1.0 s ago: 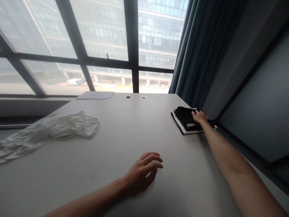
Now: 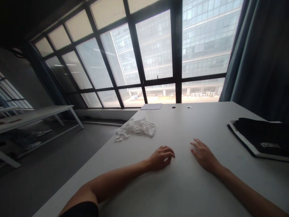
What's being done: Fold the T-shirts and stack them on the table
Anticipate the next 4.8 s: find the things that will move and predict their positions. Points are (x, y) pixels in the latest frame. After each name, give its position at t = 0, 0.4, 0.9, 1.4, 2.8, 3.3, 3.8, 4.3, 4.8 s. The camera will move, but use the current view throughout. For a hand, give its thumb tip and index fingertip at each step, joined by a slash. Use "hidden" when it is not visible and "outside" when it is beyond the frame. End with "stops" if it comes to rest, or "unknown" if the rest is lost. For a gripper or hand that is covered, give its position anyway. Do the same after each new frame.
white T-shirt: (136, 128) (137, 129) (162, 142) (176, 145) (179, 140) (173, 139) (176, 138) (186, 137) (183, 137)
left hand: (170, 158)/(174, 159) (143, 130)/(142, 127) (170, 151)/(169, 142) (166, 145)/(167, 139) (166, 146)/(167, 138) (156, 137)/(158, 132) (161, 132)/(163, 125) (178, 130)/(179, 123) (169, 144)/(169, 146)
right hand: (192, 149)/(190, 144) (192, 150)/(191, 145) (192, 149)/(189, 145) (190, 153)/(186, 146) (207, 147)/(201, 147) (205, 152)/(202, 154) (199, 155)/(200, 160) (198, 159)/(194, 159) (201, 148)/(198, 148)

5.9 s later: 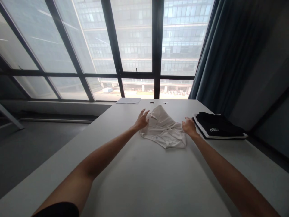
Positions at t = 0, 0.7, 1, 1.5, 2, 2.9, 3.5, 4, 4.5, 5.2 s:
white T-shirt: (163, 128) (155, 160) (152, 163) (158, 125) (158, 128) (155, 151) (156, 151) (153, 149) (154, 153) (153, 157)
left hand: (149, 119)/(150, 112) (146, 151)/(143, 153) (142, 138)/(141, 134) (142, 114)/(139, 106) (146, 135)/(145, 135) (143, 132)/(140, 133) (156, 121)/(158, 117) (143, 116)/(140, 109) (146, 133)/(148, 127) (143, 141)/(146, 130)
right hand: (183, 121)/(182, 120) (172, 147)/(173, 149) (166, 140)/(165, 137) (179, 119)/(182, 115) (166, 144)/(169, 146) (171, 136)/(172, 139) (168, 136)/(168, 137) (168, 132)/(167, 132) (159, 136)/(157, 136) (156, 120)/(157, 121)

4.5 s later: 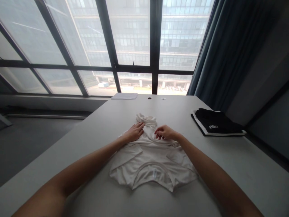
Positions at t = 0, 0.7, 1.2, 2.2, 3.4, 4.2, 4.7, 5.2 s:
white T-shirt: (151, 151) (151, 155) (153, 153) (152, 151) (155, 153) (158, 165) (152, 172) (151, 166)
left hand: (143, 131)/(146, 124) (140, 139)/(143, 127) (145, 126)/(145, 122) (130, 155)/(135, 148) (103, 155)/(102, 157) (128, 182)/(139, 165) (129, 121)/(130, 120) (134, 123)/(134, 122)
right hand: (157, 133)/(155, 134) (154, 117)/(155, 118) (162, 121)/(161, 117) (177, 152)/(178, 155) (221, 158)/(222, 162) (192, 184)/(184, 168) (171, 132)/(169, 131) (166, 117)/(164, 113)

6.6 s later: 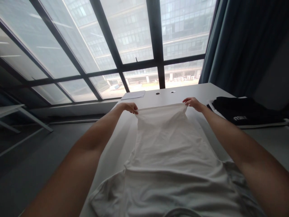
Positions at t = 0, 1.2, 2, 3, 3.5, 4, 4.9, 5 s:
white T-shirt: (169, 162) (166, 158) (168, 157) (169, 158) (169, 156) stops
left hand: (136, 115)/(135, 113) (145, 104)/(142, 101) (155, 113)/(154, 111) (160, 106)/(159, 103) (159, 111)/(156, 108) (153, 113)/(150, 110) (161, 114)/(159, 110) (160, 113)/(159, 109)
right hand: (184, 104)/(182, 103) (177, 97)/(179, 94) (175, 116)/(177, 112) (174, 117)/(175, 112) (177, 114)/(180, 110) (174, 109)/(178, 106) (177, 107)/(179, 104) (172, 108)/(174, 105)

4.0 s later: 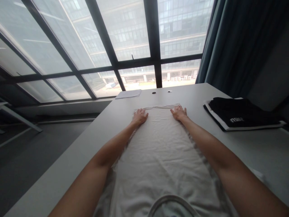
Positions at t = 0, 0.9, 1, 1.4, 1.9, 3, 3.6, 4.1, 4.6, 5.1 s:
white T-shirt: (163, 158) (165, 158) (163, 158) (163, 156) (161, 159) (163, 140) (161, 146) (162, 144) (162, 141) (160, 143)
left hand: (148, 113)/(146, 110) (156, 115)/(155, 110) (156, 113)/(155, 109) (147, 111)/(146, 109) (143, 120)/(145, 115) (147, 124)/(146, 118) (145, 116)/(142, 113) (149, 108)/(148, 105) (140, 147)/(142, 138) (120, 149)/(121, 143)
right hand: (171, 109)/(174, 107) (173, 107)/(176, 105) (169, 108)/(171, 105) (171, 110)/(172, 107) (169, 123)/(169, 118) (178, 124)/(178, 118) (169, 119)/(169, 114) (170, 110)/(171, 107) (181, 148)/(176, 138) (183, 154)/(178, 143)

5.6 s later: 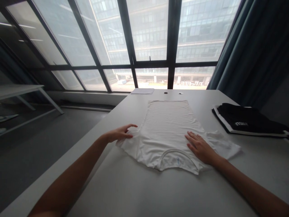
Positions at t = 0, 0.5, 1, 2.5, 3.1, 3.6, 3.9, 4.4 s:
left hand: (133, 136)/(137, 128) (132, 128)/(134, 123) (142, 145)/(145, 136) (136, 144)/(139, 136) (149, 150)/(153, 138) (160, 155)/(168, 144) (166, 160)/(174, 149) (168, 166)/(177, 152)
right hand: (188, 144)/(185, 136) (188, 144)/(185, 136) (188, 149)/(181, 140) (186, 158)/(178, 152) (186, 164)/(176, 149) (196, 148)/(190, 138) (215, 141)/(212, 134) (195, 163)/(188, 147)

